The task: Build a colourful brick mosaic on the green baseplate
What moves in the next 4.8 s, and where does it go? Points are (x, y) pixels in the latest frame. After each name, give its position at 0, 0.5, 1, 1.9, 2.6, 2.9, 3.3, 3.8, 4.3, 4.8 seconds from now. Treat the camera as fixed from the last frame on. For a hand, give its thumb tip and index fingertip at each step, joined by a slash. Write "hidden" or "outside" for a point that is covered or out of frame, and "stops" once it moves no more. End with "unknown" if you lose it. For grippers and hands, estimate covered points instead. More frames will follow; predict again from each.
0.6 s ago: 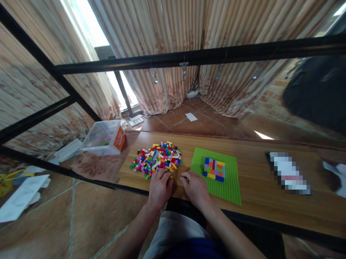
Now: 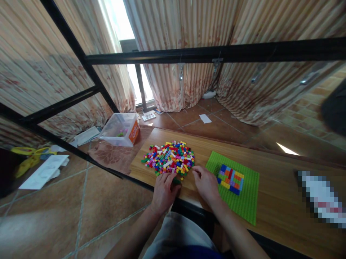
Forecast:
small green brick: hidden (142, 161) (142, 162) (180, 190) hidden hidden hidden hidden hidden hidden
left hand: (177, 186)/(177, 175) (181, 180)/(180, 172) (142, 167)/(142, 159) (178, 190)/(181, 190) (213, 205)/(218, 196) (215, 212)/(219, 200) stops
right hand: (195, 171)/(191, 170) (193, 167)/(190, 164) (198, 176)/(195, 172) (195, 195)/(191, 190) (231, 202)/(225, 198) (239, 186)/(234, 184) (236, 182)/(231, 180) (236, 183)/(233, 181) (232, 183)/(232, 183) (235, 183)/(233, 185)

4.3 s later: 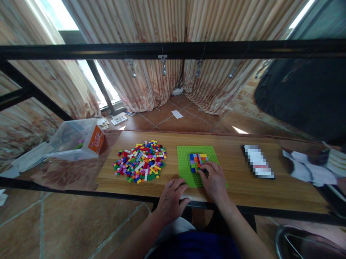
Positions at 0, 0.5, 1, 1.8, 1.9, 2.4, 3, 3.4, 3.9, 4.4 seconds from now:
left hand: (188, 200)/(190, 188) (189, 200)/(190, 187) (189, 200)/(190, 188) (189, 200)/(190, 188) (189, 200)/(190, 188) (189, 200)/(190, 188) (189, 201)/(190, 188) (189, 200)/(190, 188) (197, 185)/(198, 171) (197, 179)/(200, 168)
right hand: (199, 169)/(200, 169) (201, 169)/(201, 171) (199, 169)/(199, 170) (202, 170)/(200, 170) (201, 170)/(199, 170) (200, 169)/(197, 169) (199, 170)/(196, 171) (199, 170)/(197, 170) (217, 172)/(214, 171) (215, 173)/(211, 171)

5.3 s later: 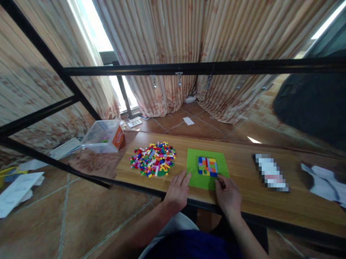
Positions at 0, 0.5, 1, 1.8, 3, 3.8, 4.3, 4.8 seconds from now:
small green brick: hidden hidden (131, 163) (132, 162) (177, 182) (171, 180) (197, 182) (205, 171)
left hand: (188, 188)/(193, 175) (148, 181)/(152, 178) (130, 171)/(131, 166) (132, 164)/(134, 162) (180, 184)/(178, 186) (173, 181)/(171, 179) (198, 184)/(199, 180) (199, 178)/(203, 169)
right hand: (218, 179)/(217, 177) (217, 184)/(218, 180) (218, 185)/(219, 182) (219, 186)/(220, 182) (179, 184)/(177, 185) (176, 179)/(173, 176) (200, 183)/(197, 183) (211, 172)/(210, 175)

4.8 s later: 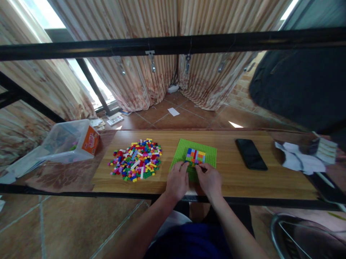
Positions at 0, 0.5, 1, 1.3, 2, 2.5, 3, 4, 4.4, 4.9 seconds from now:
small purple brick: hidden hidden hidden hidden hidden hidden hidden (118, 172) (113, 171) (162, 180)
left hand: (186, 173)/(190, 163) (187, 176)/(187, 164) (187, 176)/(191, 162) (187, 178)/(197, 163) (188, 179)/(196, 163) (177, 187)/(180, 170) (154, 191)/(158, 182) (119, 173)/(119, 173) (116, 171)/(118, 171) (162, 182)/(164, 180)
right hand: (197, 165)/(197, 168) (196, 165)/(196, 168) (199, 164)/(196, 167) (203, 164)/(200, 167) (205, 165)/(202, 168) (197, 177)/(195, 177) (193, 184)/(193, 180) (193, 185)/(194, 181) (193, 183)/(193, 181) (188, 187)/(185, 183)

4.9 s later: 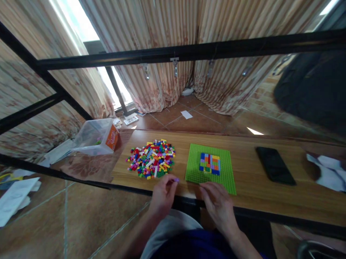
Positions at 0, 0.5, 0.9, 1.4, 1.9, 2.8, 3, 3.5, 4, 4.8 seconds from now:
small purple brick: (176, 180) (205, 188) (203, 183) (205, 168) (206, 166) (208, 168) (207, 168) (208, 168) (207, 169) (207, 171)
left hand: (176, 182)/(178, 181) (204, 193)/(207, 187) (202, 185)/(206, 181) (206, 170)/(208, 171) (203, 167)/(209, 169) (206, 169)/(210, 170) (206, 169)/(209, 171) (208, 169)/(209, 171) (207, 169)/(208, 173) (180, 187)/(185, 180)
right hand: (202, 190)/(199, 187) (206, 191)/(202, 185) (211, 190)/(206, 184) (220, 179)/(216, 177) (219, 172)/(215, 170) (219, 168)/(217, 161) (219, 168)/(217, 161) (219, 168)/(217, 161) (218, 168)/(217, 161) (217, 172)/(216, 164)

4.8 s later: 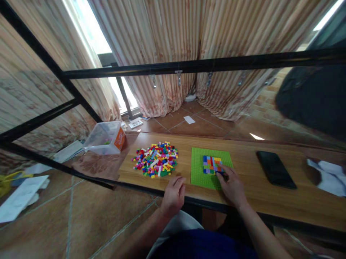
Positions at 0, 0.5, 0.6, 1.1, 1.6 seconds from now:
left hand: (181, 186)/(187, 180) (151, 180)/(155, 178) (146, 180)/(150, 178) (141, 178)/(143, 174) (147, 177)/(148, 173)

